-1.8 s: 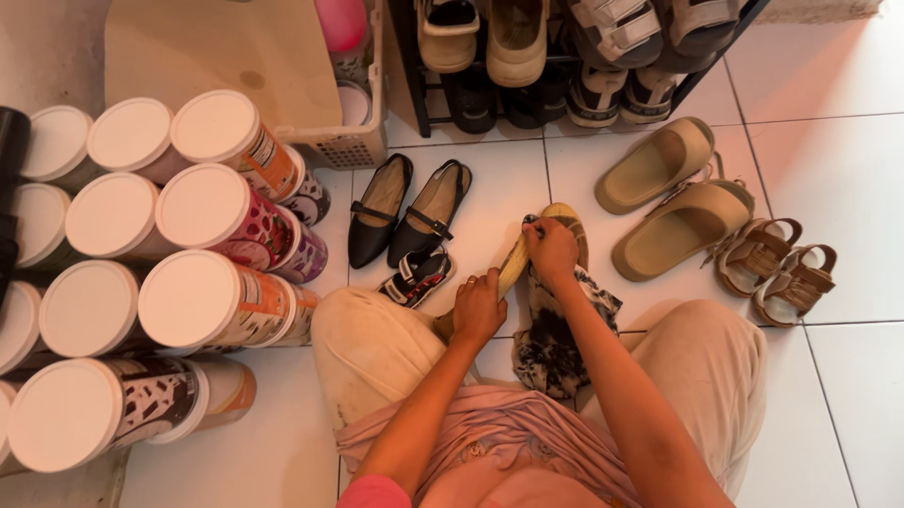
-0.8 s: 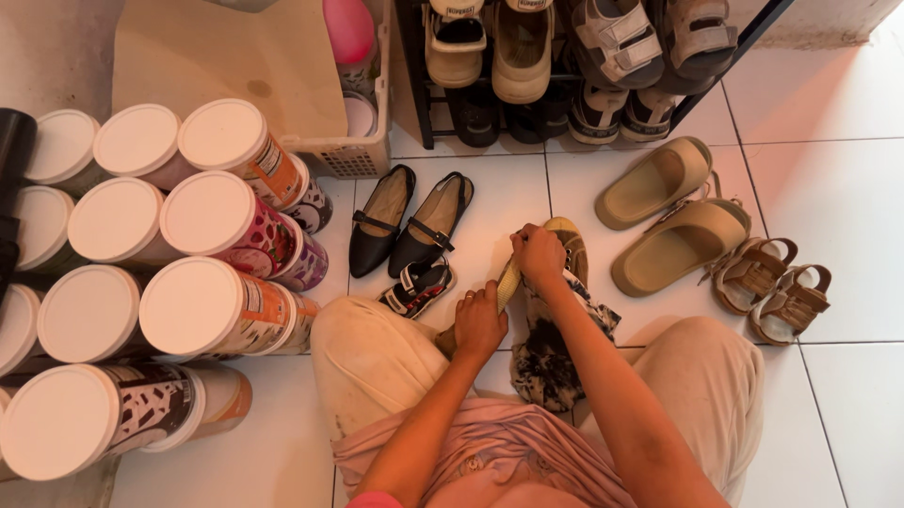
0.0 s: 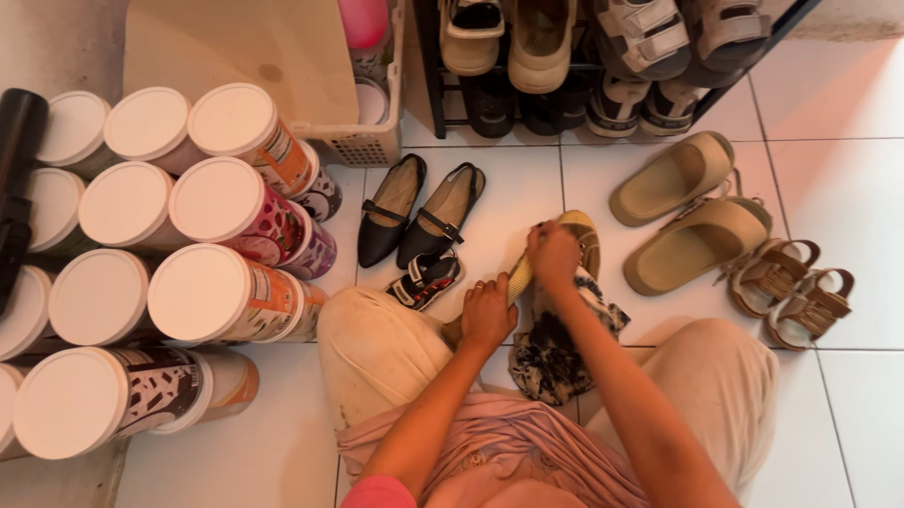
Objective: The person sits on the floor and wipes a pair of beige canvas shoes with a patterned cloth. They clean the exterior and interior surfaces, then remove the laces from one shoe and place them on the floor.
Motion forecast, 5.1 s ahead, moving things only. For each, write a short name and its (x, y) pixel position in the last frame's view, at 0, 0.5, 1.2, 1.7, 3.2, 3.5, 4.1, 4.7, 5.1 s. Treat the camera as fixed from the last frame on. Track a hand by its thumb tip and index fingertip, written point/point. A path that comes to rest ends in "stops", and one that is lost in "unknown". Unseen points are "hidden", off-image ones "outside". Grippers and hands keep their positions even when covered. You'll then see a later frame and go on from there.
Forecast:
beige canvas shoe: (511, 285) (506, 290) (505, 324) (519, 322) (525, 302) (537, 312) (537, 301) (510, 311) (509, 308)
black and white patterned cloth: (559, 346) (572, 359) (580, 360) (583, 358) (545, 360) (545, 360) (551, 360) (540, 359) (542, 362)
left hand: (511, 308)/(503, 283) (501, 321)/(493, 297) (501, 312)/(497, 294) (516, 272)/(507, 279) (520, 263)/(518, 264) (530, 269)/(530, 271) (531, 262)/(530, 265) (493, 263)/(497, 269) (492, 258)/(494, 262)
right hand: (533, 228)/(542, 232) (503, 290)/(505, 280) (522, 283)/(522, 293) (535, 286)/(532, 302) (534, 257)/(537, 270) (537, 275)/(542, 287) (537, 252)/(553, 278) (533, 278)/(540, 289) (522, 269)/(529, 286)

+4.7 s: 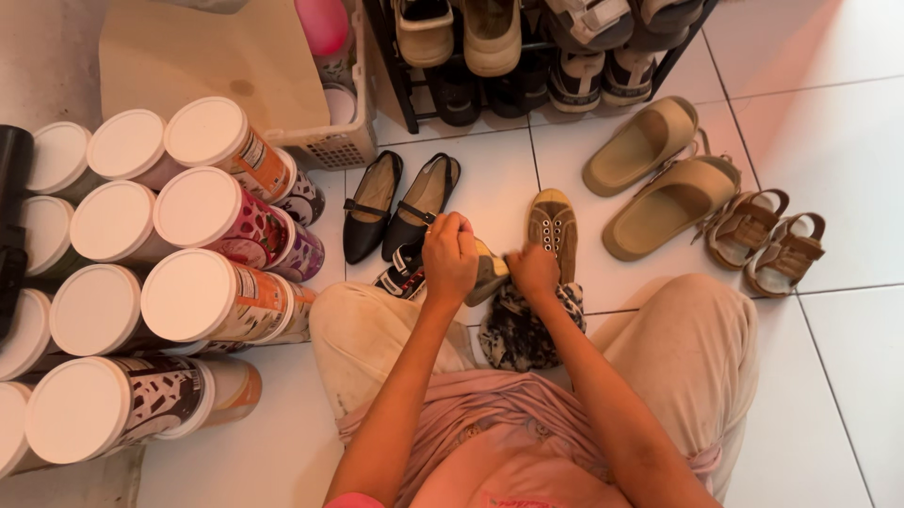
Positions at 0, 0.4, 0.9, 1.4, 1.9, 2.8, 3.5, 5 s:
beige canvas shoe: (484, 274) (484, 272) (483, 270) (475, 270) (499, 263) (494, 244) (486, 249) (496, 251)
black and white patterned cloth: (528, 327) (528, 327) (522, 323) (520, 323) (521, 312) (524, 331) (519, 321) (514, 312)
left hand: (463, 230)/(468, 236) (462, 226)/(465, 231) (466, 227)/(469, 232) (463, 226)/(470, 231) (479, 218)/(488, 223) (468, 211)/(469, 218) (481, 227)/(470, 196) (469, 227)/(475, 220)
right hand: (514, 251)/(522, 261) (499, 240)/(508, 256) (504, 239)/(511, 254) (508, 245)/(520, 261) (498, 212)/(506, 226) (495, 255)/(505, 257) (507, 228)/(507, 237) (533, 247)/(538, 262)

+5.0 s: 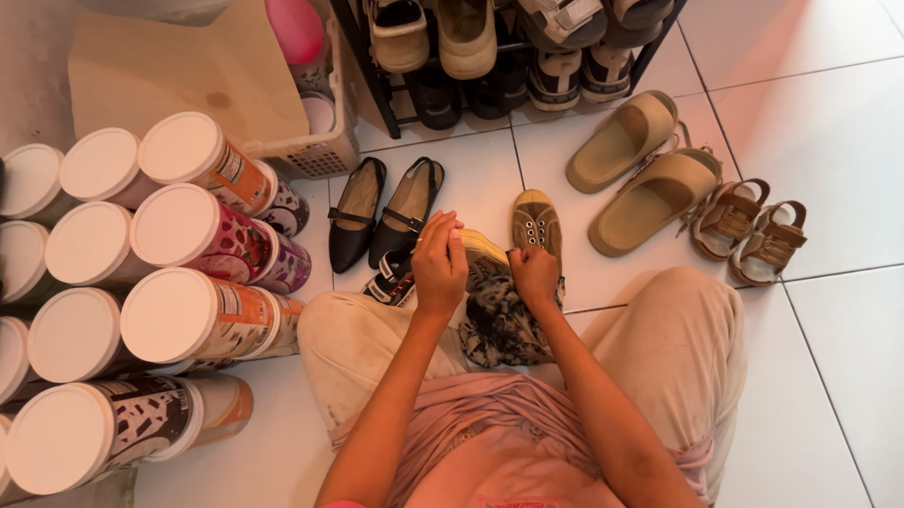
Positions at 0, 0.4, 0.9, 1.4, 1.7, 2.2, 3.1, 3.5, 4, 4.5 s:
beige canvas shoe: (479, 254) (471, 250) (478, 262) (485, 254) (477, 250) (480, 256) (485, 259) (486, 256) (487, 252) (486, 235)
left hand: (452, 232)/(458, 224) (452, 234)/(458, 226) (445, 239)/(452, 231) (475, 238)/(478, 228) (455, 236)/(461, 225) (455, 236)/(461, 227) (461, 244)/(469, 236) (479, 237)/(484, 224) (466, 234)/(473, 229) (481, 219)/(477, 210)
right hand: (519, 249)/(524, 263) (480, 212)/(488, 229) (517, 253)/(525, 265) (491, 208)/(499, 235) (501, 225)/(511, 246) (506, 233)/(515, 253) (516, 245)/(523, 262) (485, 205)/(496, 232) (519, 246)/(526, 262) (524, 198)/(528, 218)

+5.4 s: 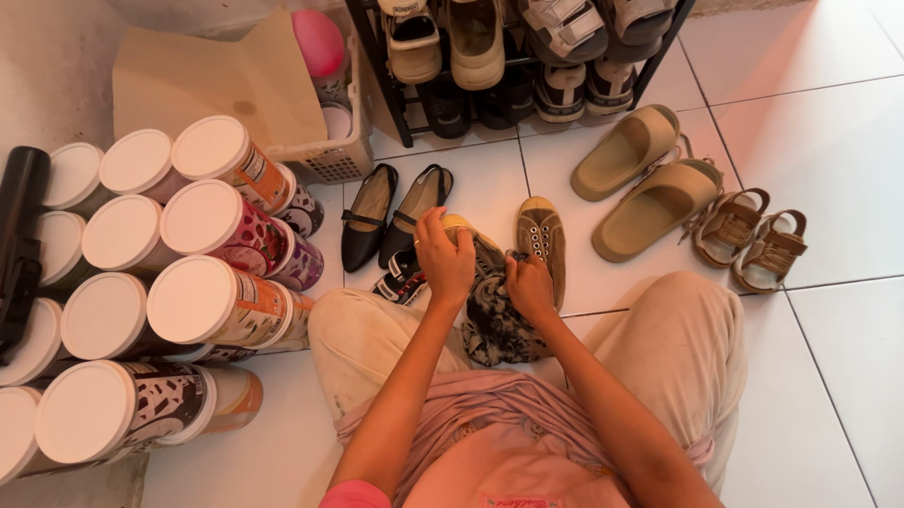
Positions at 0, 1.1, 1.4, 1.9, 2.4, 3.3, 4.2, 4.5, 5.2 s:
beige canvas shoe: (476, 248) (493, 246) (483, 246) (491, 269) (484, 263) (491, 267) stops
black and white patterned cloth: (500, 319) (511, 317) (502, 317) (559, 331) (547, 325) (552, 316) (552, 328) (544, 322) (540, 310)
left hand: (461, 227)/(444, 209) (474, 260)/(484, 206) (474, 247)/(477, 204) (458, 231)/(450, 210) (499, 247)/(473, 235) (482, 261)/(480, 261) stops
right hand: (509, 258)/(514, 275) (524, 230)/(526, 236) (499, 233)/(502, 235) (572, 268)/(564, 281) (550, 253)/(539, 261) (504, 289)/(506, 282) (514, 308)/(512, 302) (507, 270)/(502, 263) (497, 239)/(500, 232)

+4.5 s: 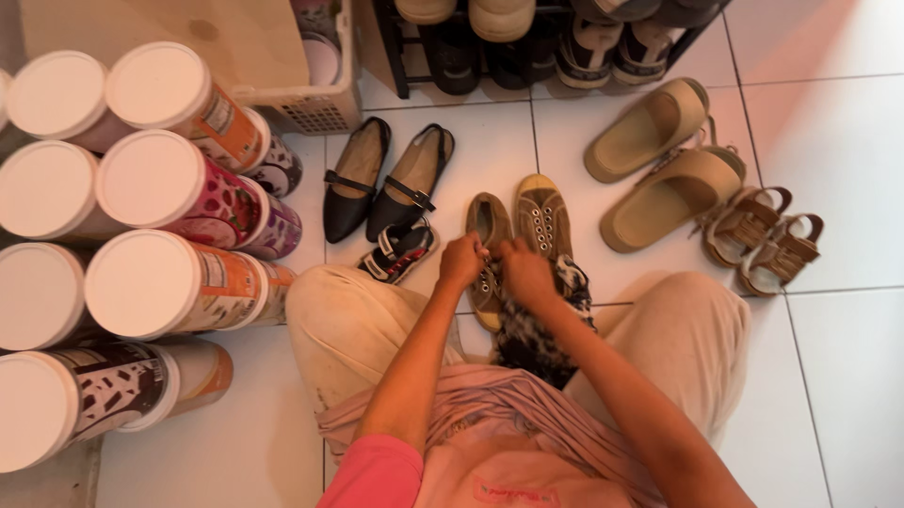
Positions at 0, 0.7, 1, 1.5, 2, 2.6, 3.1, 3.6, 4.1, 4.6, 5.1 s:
beige canvas shoe: (489, 261) (489, 261) (489, 262) (493, 272) (495, 243) (504, 256) (514, 232) (511, 283) stops
beige canvas shoe: (544, 230) (544, 230) (544, 230) (544, 230) (544, 230) (544, 230) (541, 187) stops
black and white patterned cloth: (542, 325) (541, 314) (550, 324) (561, 338) (573, 338) (562, 335) (566, 324) (573, 326) (579, 333) (566, 326) (565, 329)
left hand: (483, 253)/(475, 250) (485, 250)/(478, 247) (488, 249)/(477, 248) (511, 240)/(501, 233) (486, 224)/(489, 222) (496, 284)/(478, 263) (506, 247)/(491, 238) (533, 290)/(523, 280) (503, 284)/(499, 268) (487, 293)/(494, 255) (487, 293)/(492, 254)
right hand: (508, 264)/(502, 255) (501, 230)/(505, 222) (510, 270)/(505, 264) (496, 346)/(509, 328) (573, 260)/(584, 248) (569, 271)/(595, 269) (593, 247)/(606, 230) (589, 248)/(599, 260) (518, 290)/(520, 278) (522, 245)/(529, 237) (512, 303)/(514, 293)

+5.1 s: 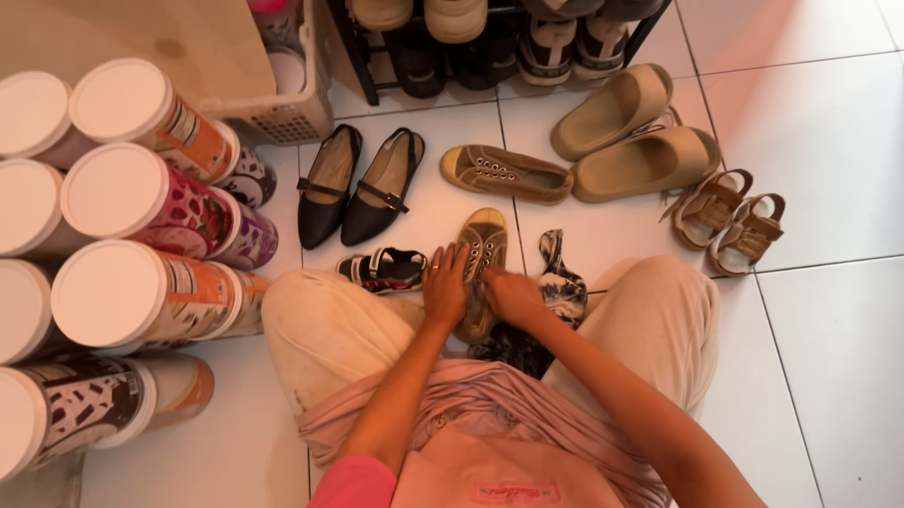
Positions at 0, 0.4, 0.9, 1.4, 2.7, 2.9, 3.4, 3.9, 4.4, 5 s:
beige canvas shoe: (480, 272) (475, 274) (476, 275) (476, 271) (460, 246) stops
black and white patterned cloth: (538, 310) (538, 302) (526, 303) (530, 315) (570, 293) stops
tan slide sandal: (646, 164) (646, 164) (646, 164) (646, 164) (645, 169) (655, 162) (590, 130) (576, 138) (570, 141) (668, 154)
beige shoelace: hidden hidden hidden hidden hidden hidden (692, 154) (637, 159) (600, 199) (590, 201)
left hand: (463, 281)/(465, 242) (460, 261)/(454, 248) (456, 261)/(451, 252) (455, 255)/(451, 248) (494, 267)/(460, 223) (496, 266)/(461, 223) (498, 255)/(464, 219) (498, 254)/(463, 219) (580, 204)/(569, 160) (676, 202)/(635, 148)
right hand: (487, 289)/(488, 279) (489, 231)/(495, 227) (491, 219)/(494, 223) (489, 307)/(484, 305) (646, 169)/(664, 189) (660, 175)/(650, 187) (637, 144)/(652, 138) (619, 184)/(625, 184) (502, 297)/(508, 288) (499, 257)/(505, 248)

